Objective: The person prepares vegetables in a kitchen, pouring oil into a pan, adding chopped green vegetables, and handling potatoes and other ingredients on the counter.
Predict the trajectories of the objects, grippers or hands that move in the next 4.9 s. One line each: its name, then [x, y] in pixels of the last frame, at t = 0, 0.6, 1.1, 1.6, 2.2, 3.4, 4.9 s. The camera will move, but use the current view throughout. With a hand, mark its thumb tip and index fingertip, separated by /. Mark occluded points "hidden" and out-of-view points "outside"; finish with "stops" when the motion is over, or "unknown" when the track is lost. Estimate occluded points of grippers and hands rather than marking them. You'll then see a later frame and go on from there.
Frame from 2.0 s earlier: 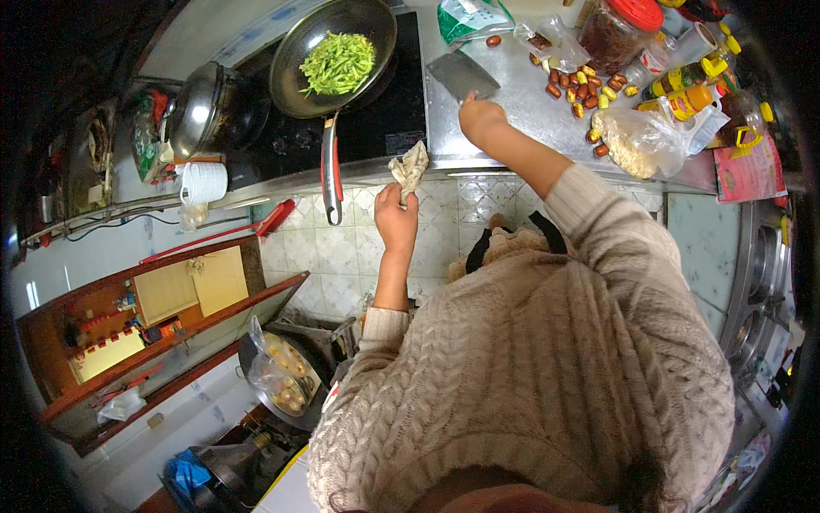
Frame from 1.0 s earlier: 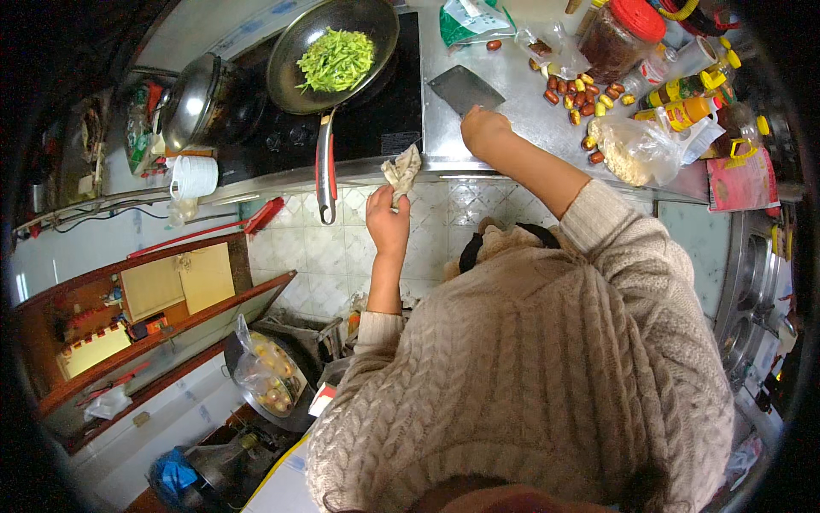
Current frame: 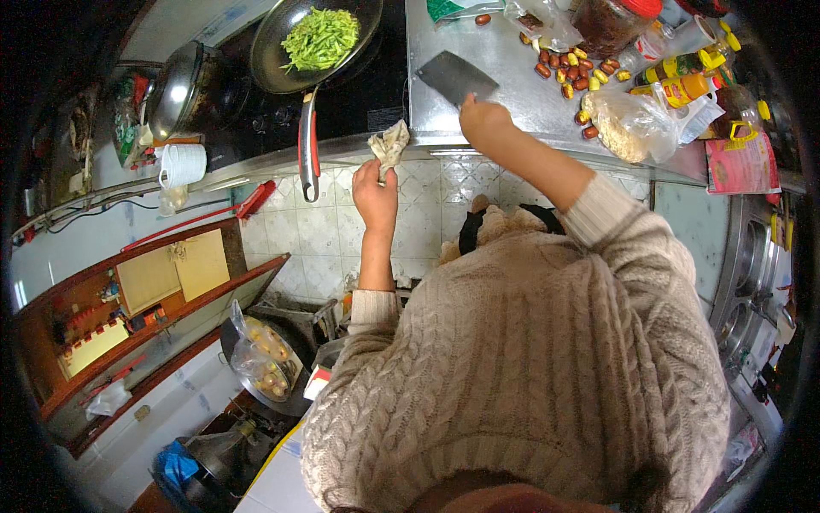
steel cleaver with yellow handle: [459, 80] [471, 105] [449, 59] [477, 96] [538, 151] [554, 160] [544, 156]
crumpled beige rag: [389, 145] [386, 147] [411, 121] [422, 55] [447, 96] [462, 142] [447, 121]
left hand: [389, 172]/[378, 162] [385, 171]/[375, 160] [403, 144]/[395, 132] [413, 71]/[412, 53] [439, 106]/[441, 83] [453, 157]/[466, 132] [439, 126]/[442, 105]
right hand: [470, 117]/[475, 102] [495, 152]/[487, 119] [457, 98]/[459, 77] [505, 151]/[504, 120] [554, 218]/[563, 190] [575, 226]/[581, 197] [564, 221]/[573, 188]

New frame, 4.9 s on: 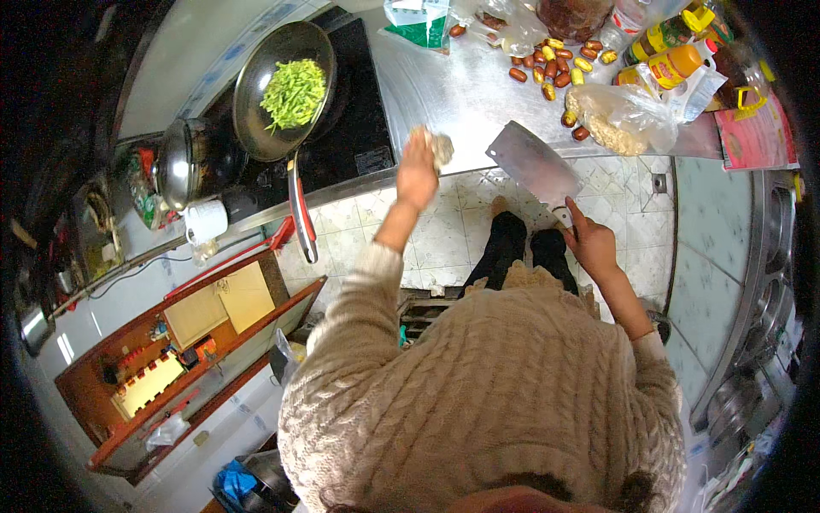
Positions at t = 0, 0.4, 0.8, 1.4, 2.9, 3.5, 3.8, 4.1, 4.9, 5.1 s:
steel cleaver with yellow handle: [537, 167] [534, 161] [535, 170] [552, 188] [493, 117] [495, 103] [476, 94] [495, 102] stops
crumpled beige rag: [434, 147] [404, 136] [404, 62] [409, 156] [384, 60] [407, 163] [417, 153] [428, 125] [422, 110] [422, 110]
green and white plastic packet: [418, 22] [418, 22] [418, 22] [418, 22] [418, 22] [418, 22] [418, 22] [408, 9] [365, 96] [341, 176]
left hand: [427, 155]/[426, 131] [400, 147]/[382, 128] [419, 78]/[413, 61] [420, 178]/[417, 161] [399, 66]/[392, 58] [420, 177]/[412, 162] [429, 172]/[423, 155] [438, 143]/[435, 128] [348, 131]/[354, 114] [328, 203]/[331, 196]
right hand: [567, 232]/[571, 198] [568, 226]/[568, 192] [567, 231]/[568, 195] [589, 250]/[587, 220] [534, 173]/[530, 145] [541, 150]/[535, 128] [488, 106]/[482, 86] [429, 9]/outside [351, 26]/[342, 19] [314, 66]/[300, 60]

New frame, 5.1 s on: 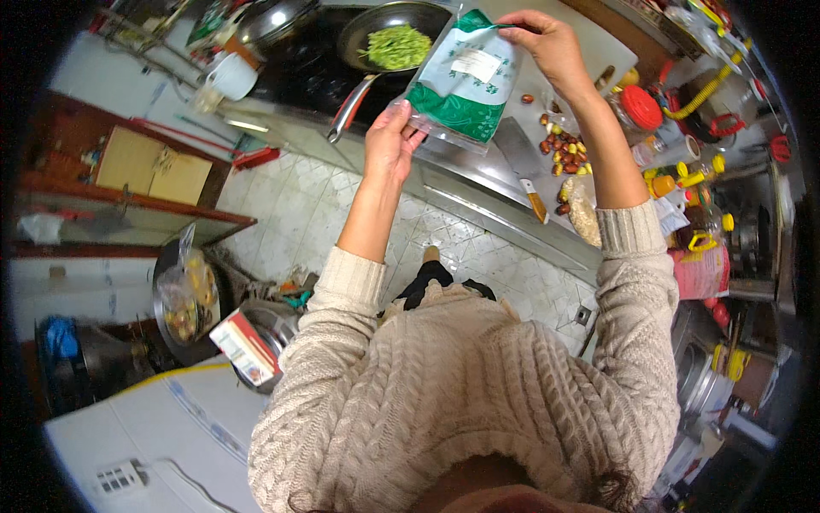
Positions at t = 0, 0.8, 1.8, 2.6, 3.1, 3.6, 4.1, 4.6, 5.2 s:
green and white plastic packet: [464, 80] [202, 98] [198, 63] [236, 10] [234, 3] [219, 17] [209, 24] [226, 8] [276, 39]
domed steel pot lid: [273, 17] hidden [269, 18] outside outside outside [280, 14] stops
left hand: [405, 102]/[409, 101] [245, 122]/[245, 120] [196, 100]/[204, 92] outside outside [195, 29]/[206, 25] [190, 50]/[202, 43] [213, 38]/[219, 34] [281, 99]/[297, 101]
right hand: [501, 32]/[496, 24] [210, 43]/[209, 42] [251, 3]/outside outside outside outside outside [239, 24]/[251, 6] [311, 92]/[319, 97]

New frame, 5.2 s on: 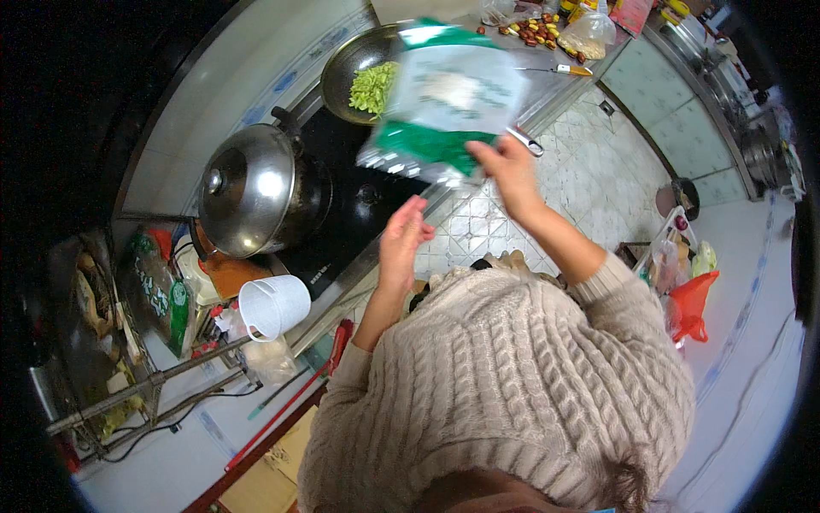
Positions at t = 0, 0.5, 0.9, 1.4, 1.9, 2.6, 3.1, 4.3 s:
green and white plastic packet: [445, 100] [635, 187] [640, 187] [688, 200] [704, 203] hidden hidden hidden
left hand: [414, 213]/[419, 201] [486, 121]/[485, 116] [552, 38]/[550, 34] [647, 87]/[647, 91] [649, 89]/[643, 92] [652, 105]/[648, 107] [601, 118]/[600, 118] [518, 146]/[504, 144]
right hand: [475, 146]/[476, 147] [633, 205]/[633, 210] [638, 200]/[635, 203] [684, 202]/[683, 206] [703, 209]/[703, 211] [696, 150]/[697, 154] [648, 141]/[646, 145] [586, 86]/[579, 82]

